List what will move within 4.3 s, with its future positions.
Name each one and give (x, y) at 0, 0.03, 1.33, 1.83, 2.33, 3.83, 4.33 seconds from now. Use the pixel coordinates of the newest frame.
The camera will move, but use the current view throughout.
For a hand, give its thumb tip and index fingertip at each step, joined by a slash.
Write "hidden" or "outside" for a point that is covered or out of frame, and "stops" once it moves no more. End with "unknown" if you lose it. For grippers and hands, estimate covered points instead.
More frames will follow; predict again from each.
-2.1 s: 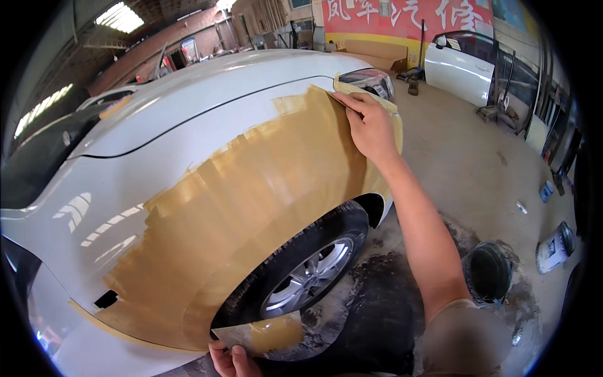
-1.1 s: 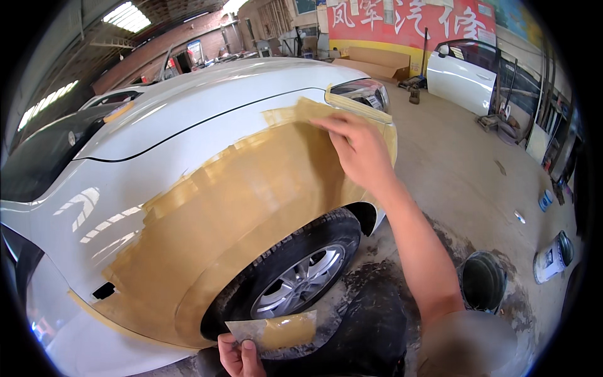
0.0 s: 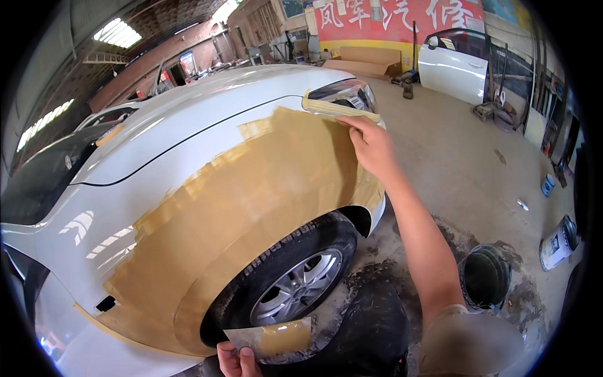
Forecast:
wide metal putty scraper with yellow filler: (271, 338) (271, 339) (287, 328) (260, 337) (251, 352) (241, 335) (235, 330)
metal putty spreader with a grey back: (343, 122) (341, 122) (362, 257) (314, 319) (348, 284) (303, 326) (277, 323)
left hand: (244, 348)/(243, 346) (244, 348)/(243, 346) (252, 333)/(251, 322) (230, 340)/(228, 330) (223, 351)/(223, 343) (219, 355)/(204, 342) (221, 359)/(199, 354)
right hand: (357, 132)/(343, 121) (354, 130)/(340, 119) (385, 260)/(377, 235) (333, 331)/(316, 323) (362, 279)/(357, 265) (304, 346)/(291, 338) (271, 351)/(257, 343)

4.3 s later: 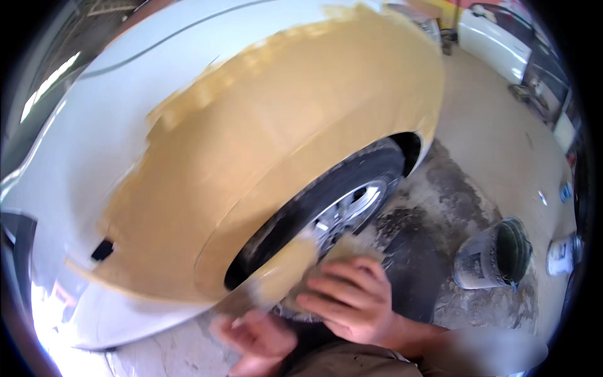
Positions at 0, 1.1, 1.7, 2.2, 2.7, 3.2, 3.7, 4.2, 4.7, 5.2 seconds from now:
wide metal putty scraper with yellow filler: (271, 276) outside outside outside outside outside outside outside outside outside
metal putty spreader with a grey back: (334, 267) (454, 99) (433, 76) (429, 79) (424, 73) (418, 67) (400, 56) (378, 49) (346, 43) (445, 89)
left hand: (251, 316)/(223, 310) outside outside outside outside outside outside outside outside outside
right hand: (323, 305)/(308, 296) (461, 102)/(457, 97) (440, 79)/(435, 80) (431, 80)/(430, 81) (429, 79)/(427, 74) (421, 73)/(422, 65) (402, 65)/(407, 52) (369, 59)/(383, 40) (314, 49)/(342, 24) (449, 92)/(444, 87)

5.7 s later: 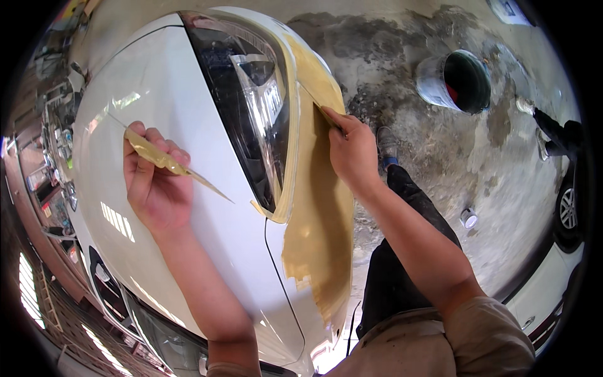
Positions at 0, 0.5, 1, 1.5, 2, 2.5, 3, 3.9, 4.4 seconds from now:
wide metal putty scraper with yellow filler: (168, 162) (164, 160) (162, 167) (173, 133) (164, 100) (163, 129) (167, 145) (159, 101) (166, 124)
metal putty spreader with a grey back: (330, 119) (340, 175) (345, 136) (341, 169) (334, 254) (375, 231) (336, 123) (335, 287) (370, 156)
left hand: (144, 152)/(139, 124) (142, 152)/(138, 124) (142, 160)/(136, 124) (133, 145)/(135, 111) (127, 123)/(135, 104) (132, 140)/(136, 107) (136, 149)/(136, 117) (127, 114)/(131, 101) (132, 133)/(133, 106)
right hand: (338, 132)/(326, 112) (348, 183)/(333, 162) (352, 144)/(341, 126) (348, 182)/(337, 157) (339, 268)/(324, 250) (376, 237)/(364, 221) (350, 139)/(335, 120) (334, 302)/(324, 295) (378, 160)/(366, 140)

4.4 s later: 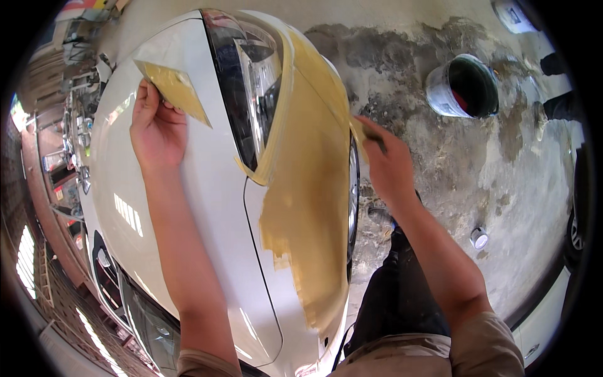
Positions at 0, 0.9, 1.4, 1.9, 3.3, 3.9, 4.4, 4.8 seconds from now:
wide metal putty scraper with yellow filler: (175, 90) (187, 110) (184, 111) (186, 106) (171, 104) (181, 97) (185, 90) (184, 88)
metal putty spreader with a grey back: (363, 138) (310, 84) (337, 98) (314, 114) (340, 139) (337, 227) (307, 174) (310, 164)
left hand: (146, 92)/(151, 72) (151, 99)/(158, 85) (151, 101)/(155, 86) (153, 98)/(155, 79) (148, 100)/(153, 75) (148, 99)/(152, 75) (146, 94)/(151, 72) (145, 92)/(151, 70)
right hand: (370, 142)/(359, 122) (318, 96)/(309, 78) (341, 109)/(326, 94) (326, 125)/(310, 104) (350, 153)/(337, 131) (346, 245)/(321, 233) (310, 206)/(285, 201) (314, 186)/(295, 172)

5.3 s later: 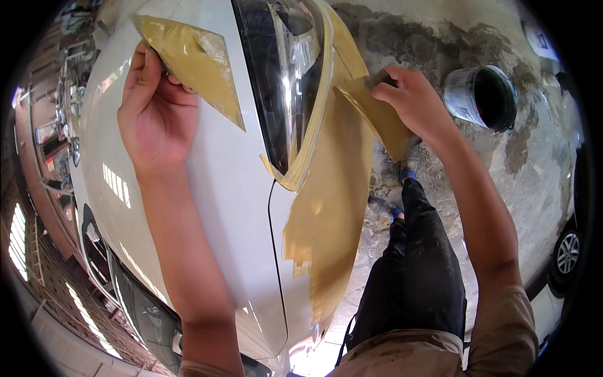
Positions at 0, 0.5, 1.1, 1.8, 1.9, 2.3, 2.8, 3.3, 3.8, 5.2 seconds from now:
wide metal putty scraper with yellow filler: (195, 64) (196, 64) (195, 64) (194, 56) (195, 55) (201, 58) (179, 57) hidden hidden outside
metal putty spreader with a grey back: (379, 115) (376, 103) (373, 126) (354, 179) (353, 182) (376, 201) (478, 166) hidden hidden outside
right hand: (381, 90)/(381, 90) (373, 80)/(376, 85) (370, 103)/(375, 108) (355, 160)/(355, 154) (354, 164)/(353, 158) (380, 179)/(370, 171) (508, 166)/(502, 142) unknown

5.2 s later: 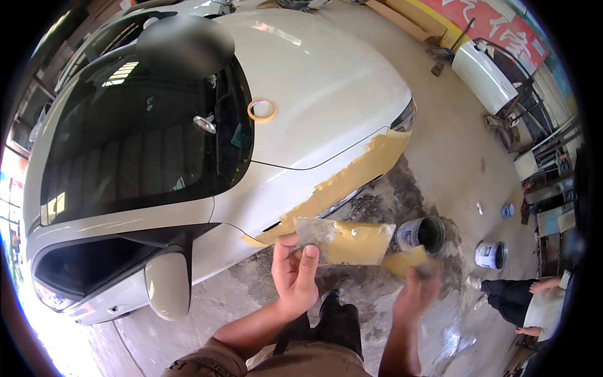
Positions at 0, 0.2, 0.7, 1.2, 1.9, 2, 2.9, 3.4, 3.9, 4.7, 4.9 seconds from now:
wide metal putty scraper with yellow filler: (344, 242) (295, 227) (257, 240) (290, 247) (304, 241) (305, 244) (265, 273) (258, 280) (257, 284) stops
metal putty spreader with a grey back: (408, 263) (374, 260) (334, 202) (340, 208) (333, 239) (328, 243) (322, 213) (300, 210) (309, 220) (312, 206) (319, 212)
left hand: (311, 251)/(304, 236) (263, 246)/(252, 234) (240, 253)/(232, 243) (273, 252)/(266, 244) (294, 253)/(287, 249) (298, 256)/(290, 252) (255, 270)/(254, 267) (252, 272)/(253, 269) stops
right hand: (413, 271)/(417, 257) (374, 263)/(374, 253) (333, 211)/(325, 204) (336, 216)/(334, 211) (331, 248)/(328, 243) (326, 252)/(321, 248) (323, 216)/(314, 216) (299, 212)/(289, 212) (303, 225)/(296, 224) (314, 208)/(303, 207) (318, 216)/(308, 213)

